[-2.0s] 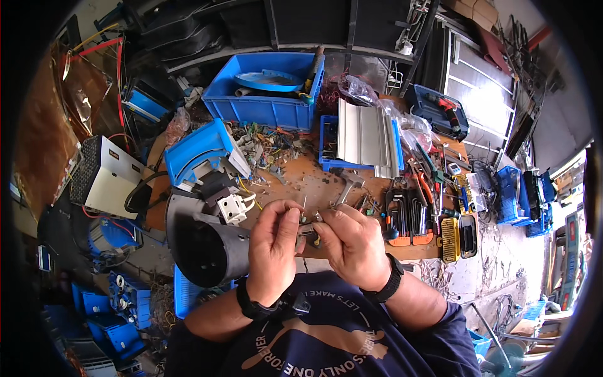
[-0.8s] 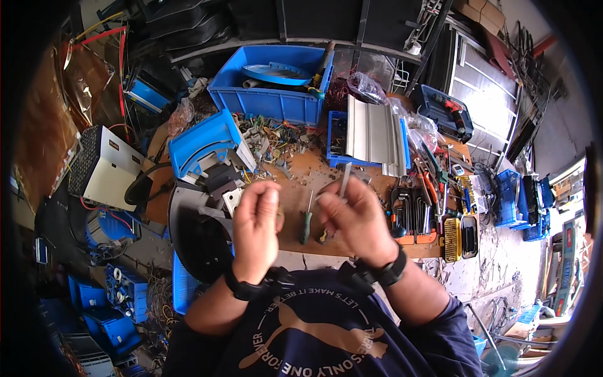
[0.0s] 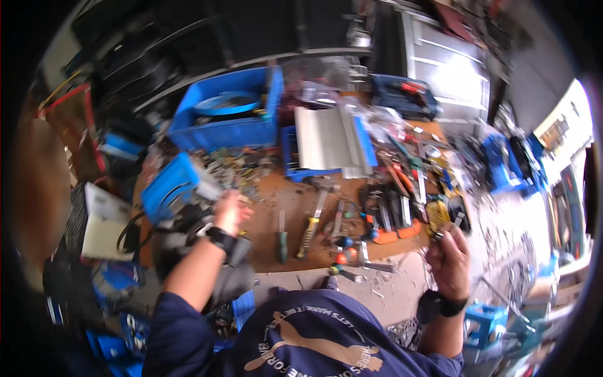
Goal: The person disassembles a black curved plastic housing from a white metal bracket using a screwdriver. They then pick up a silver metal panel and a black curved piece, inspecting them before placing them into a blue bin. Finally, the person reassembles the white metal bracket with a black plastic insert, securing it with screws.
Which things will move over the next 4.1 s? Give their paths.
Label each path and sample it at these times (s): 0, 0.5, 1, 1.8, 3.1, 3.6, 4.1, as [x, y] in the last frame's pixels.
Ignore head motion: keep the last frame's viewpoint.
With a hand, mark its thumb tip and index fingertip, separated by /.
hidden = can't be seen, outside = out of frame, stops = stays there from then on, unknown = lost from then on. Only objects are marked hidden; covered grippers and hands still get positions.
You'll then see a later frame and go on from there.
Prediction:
small metal socket wrench: [452, 226] [445, 243] [456, 221] [460, 243] [442, 190] [446, 199] [464, 189]
left hand: [236, 191]/[239, 195] [214, 197]/[219, 194] [214, 236]/[218, 235] [241, 244]/[244, 242] [275, 274]/[271, 271] [395, 228]/[391, 214] [462, 205]/[463, 192]
right hand: [445, 232]/[438, 234] [437, 241]/[434, 242] [457, 222]/[449, 222] [456, 241]/[448, 238] [441, 191]/[433, 188] [442, 201]/[435, 204] [467, 194]/[459, 204]

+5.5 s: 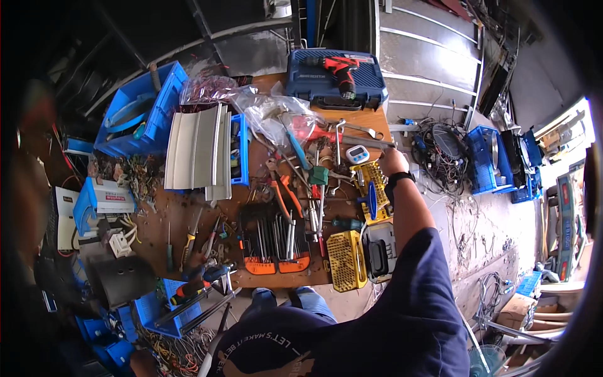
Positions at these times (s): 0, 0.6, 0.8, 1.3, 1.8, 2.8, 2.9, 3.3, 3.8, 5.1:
black curved plastic housing: [121, 280] [121, 280] [121, 280] [121, 280] [121, 280] [121, 280] [121, 280] [121, 280] [118, 283] [110, 305]
silver metal panel with black strip and rod: hidden hidden hidden hidden hidden [102, 250] [102, 250] [102, 250] [102, 250] [101, 263]
left hand: [147, 352]/[142, 351] [178, 364]/[178, 363] [183, 364]/[183, 362] [192, 354]/[193, 358] [195, 318]/[192, 319] [165, 324]/[164, 324] [156, 323]/[156, 322] [107, 307]/[119, 309] [100, 289]/[104, 292] [93, 280]/[93, 283]
right hand: [380, 158]/[383, 156] [381, 160]/[385, 157] [386, 155]/[391, 154] [397, 147]/[398, 149] [408, 113]/[406, 123] [311, 248]/[318, 238] [311, 241]/[320, 229] [315, 243]/[318, 231] [268, 252]/[274, 226] [107, 291]/[113, 286]

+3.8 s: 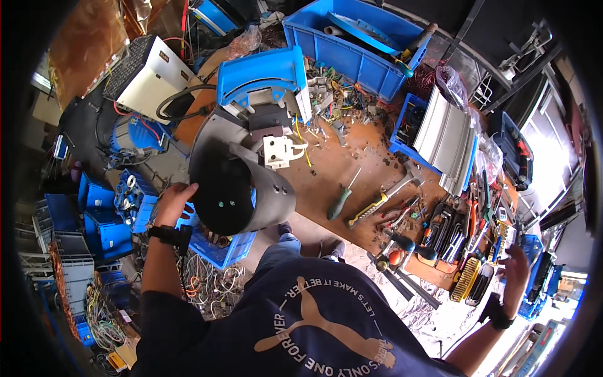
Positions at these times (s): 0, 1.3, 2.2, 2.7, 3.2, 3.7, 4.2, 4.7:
black curved plastic housing: [240, 193] [203, 216] [163, 194] [159, 110] outside [415, 22] [397, 142] [392, 170]
silver metal panel with black strip and rod: [219, 134] [205, 148] [150, 143] [106, 133] [118, 45] outside [335, 88] [339, 122]
left hand: [195, 185]/[191, 190] [181, 165]/[174, 168] [131, 181]/[136, 180] [99, 167]/[103, 157] [95, 80]/[100, 67] outside/[292, 1] [303, 101]/[309, 105] [319, 137]/[316, 143]
right hand: [510, 260]/[513, 246] [232, 201]/[243, 199] [171, 152]/[194, 137] [521, 113]/[519, 89] [536, 293]/[542, 284] [535, 320]/[552, 300] [296, 183]/[319, 171] [328, 191]/[331, 196]

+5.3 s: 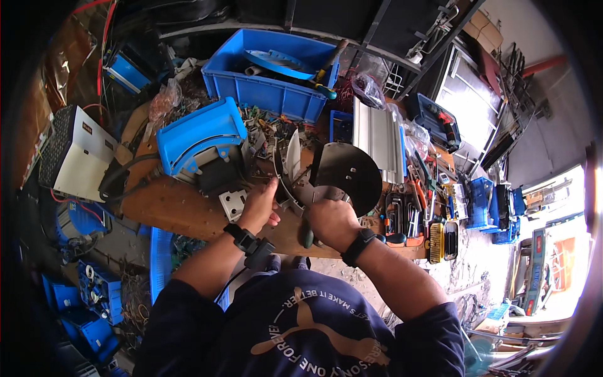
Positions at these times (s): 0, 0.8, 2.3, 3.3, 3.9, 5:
black curved plastic housing: [342, 179] [334, 174] [372, 187] [337, 179] [320, 170] [309, 157]
silver metal panel with black strip and rod: [281, 170] [266, 198] [259, 200] [250, 187] [230, 173] [191, 158]
left hand: [275, 179]/[276, 196] [262, 207]/[265, 214] [236, 207]/[239, 207] [232, 219]/[229, 217] [211, 199]/[207, 201] [163, 167]/[166, 164]
right hand: [319, 226]/[321, 224] [322, 212]/[323, 213] [388, 225]/[399, 230] [374, 201]/[388, 210] [352, 196]/[368, 205] [351, 189]/[367, 198]

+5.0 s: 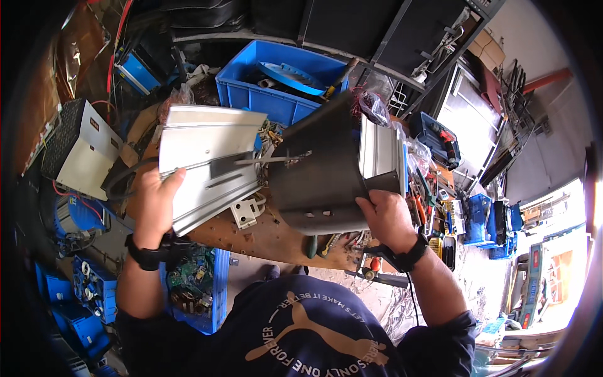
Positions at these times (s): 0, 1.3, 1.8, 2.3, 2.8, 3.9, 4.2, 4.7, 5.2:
black curved plastic housing: [322, 172] [441, 163] [491, 187] [469, 193] [502, 200] [512, 266] [514, 259] [502, 262] [502, 267]
silver metal panel with black strip and rod: [211, 165] [294, 129] [385, 139] [384, 157] [440, 173] [481, 221] [451, 219] [424, 228] [438, 235]
left hand: [183, 171]/[185, 169] [250, 158]/[256, 148] [352, 150]/[350, 140] [360, 161]/[355, 154] [429, 195]/[415, 181] [464, 230]/[459, 222] [437, 211]/[430, 212] [401, 210]/[404, 211] [424, 221]/[421, 220]
right hand: [360, 202]/[374, 211] [482, 193]/[486, 202] [515, 226]/[516, 233] [491, 201]/[495, 206] [512, 219]/[514, 216] [517, 297]/[518, 297] [511, 302]/[512, 305] [500, 312]/[501, 312] [504, 317]/[506, 313]

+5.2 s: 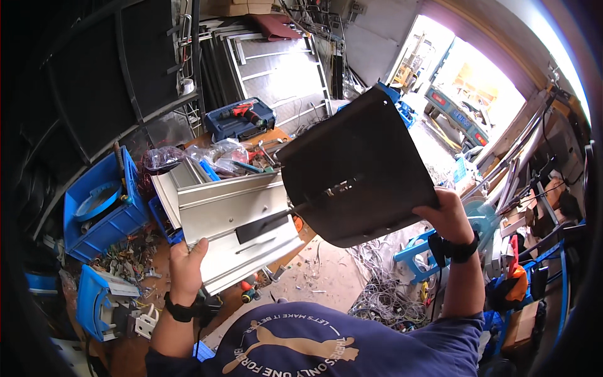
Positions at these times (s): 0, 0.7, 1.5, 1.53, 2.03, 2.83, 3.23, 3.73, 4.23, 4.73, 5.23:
black curved plastic housing: [358, 172] [356, 185] [337, 174] [337, 174] [328, 174] [285, 153] [315, 158] [301, 157] [269, 154] [314, 138] [411, 149]
silver metal panel with black strip and rod: [239, 229] [246, 220] [211, 227] [211, 228] [202, 235] [161, 280] [175, 244] [174, 233] [146, 252] [170, 263] [142, 240]
left hand: [204, 240]/[210, 236] [209, 240]/[212, 233] [188, 253]/[189, 247] [189, 254]/[189, 248] [169, 262]/[172, 252] [130, 320]/[131, 310] [155, 291]/[154, 278] [169, 290]/[161, 276] [125, 299]/[124, 285] [129, 295]/[134, 288] [131, 294]/[111, 274]
right hand: [419, 208]/[417, 201] [403, 210]/[404, 204] [379, 203]/[382, 196] [378, 204]/[381, 196] [378, 197]/[381, 193] [361, 166]/[357, 159] [365, 175]/[365, 169] [340, 165]/[350, 162] [331, 159]/[337, 154] [386, 141]/[385, 133] [447, 151]/[448, 147]

